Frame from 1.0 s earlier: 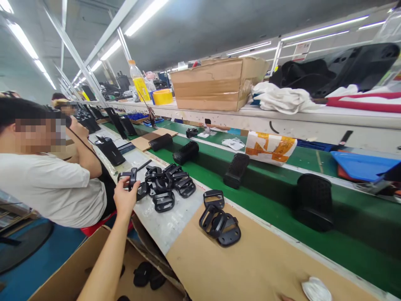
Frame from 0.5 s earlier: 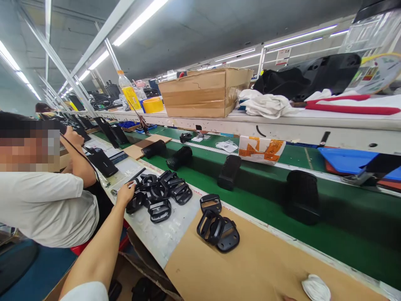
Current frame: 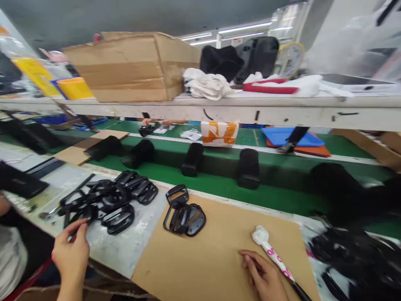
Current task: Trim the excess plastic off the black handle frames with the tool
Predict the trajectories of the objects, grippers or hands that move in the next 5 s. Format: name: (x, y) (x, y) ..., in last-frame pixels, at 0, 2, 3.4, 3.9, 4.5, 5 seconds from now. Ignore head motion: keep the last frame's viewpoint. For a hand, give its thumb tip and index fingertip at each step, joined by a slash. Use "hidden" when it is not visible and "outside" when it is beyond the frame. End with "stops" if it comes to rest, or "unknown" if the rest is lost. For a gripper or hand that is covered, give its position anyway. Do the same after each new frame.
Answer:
black plastic handle frame: (176, 217) (228, 258) (242, 266) (248, 278) (264, 290) (264, 291)
thin black strip: hidden (340, 263) (256, 282) hidden hidden hidden
left hand: (88, 223)/(87, 221) (225, 254)/(225, 246) (242, 265)/(240, 266) (240, 259)/(239, 258) (246, 254)/(254, 269) (248, 257)/(248, 276)
right hand: (245, 255)/(239, 253) (368, 261)/(355, 253) outside/(248, 293) outside/(253, 298) outside/(266, 255) outside/(265, 256)

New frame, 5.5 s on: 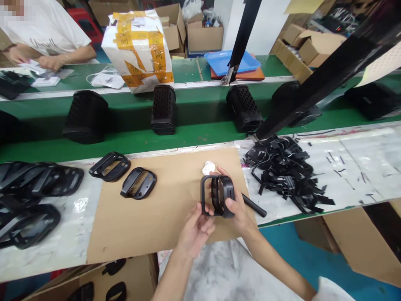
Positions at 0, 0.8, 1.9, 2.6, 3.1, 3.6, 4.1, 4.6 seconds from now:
black plastic handle frame: (217, 196) (187, 183) (195, 170) (195, 171) (189, 192) (197, 194) (204, 186) (195, 169)
hammer with white-wrapped head and black grip: (243, 198) (243, 198) (216, 190) (217, 197) (240, 196) (226, 193) (234, 198) (231, 189)
left hand: (201, 203)/(206, 212) (174, 170)/(175, 186) (187, 161)/(185, 174) (188, 161)/(185, 173) (175, 167)/(173, 188) (185, 179)/(192, 181) (202, 201)/(203, 197) (187, 162)/(182, 176)
right hand: (226, 199)/(219, 170) (213, 200)/(213, 175) (219, 192)/(212, 186) (216, 194)/(210, 189) (224, 199)/(227, 191) (216, 205)/(216, 202) (214, 194)/(214, 196) (229, 187)/(221, 179)

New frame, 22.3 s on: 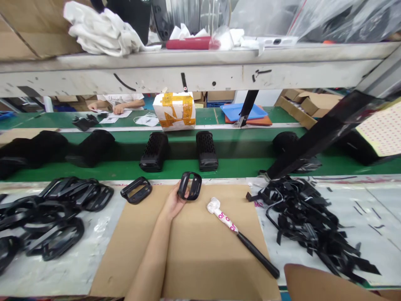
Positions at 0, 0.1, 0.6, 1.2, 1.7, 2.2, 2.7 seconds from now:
black plastic handle frame: (190, 186) (189, 187) (189, 185) (189, 186) (207, 180) (208, 179) (207, 186)
thin black strip: (253, 197) (253, 197) (252, 197) (246, 187) (216, 164) (212, 178) hidden
left hand: (185, 184)/(188, 181) (186, 184)/(188, 181) (184, 184)/(185, 185) (184, 184)/(183, 188) (207, 177)/(206, 184) (203, 178)/(205, 179) (206, 183)/(205, 180)

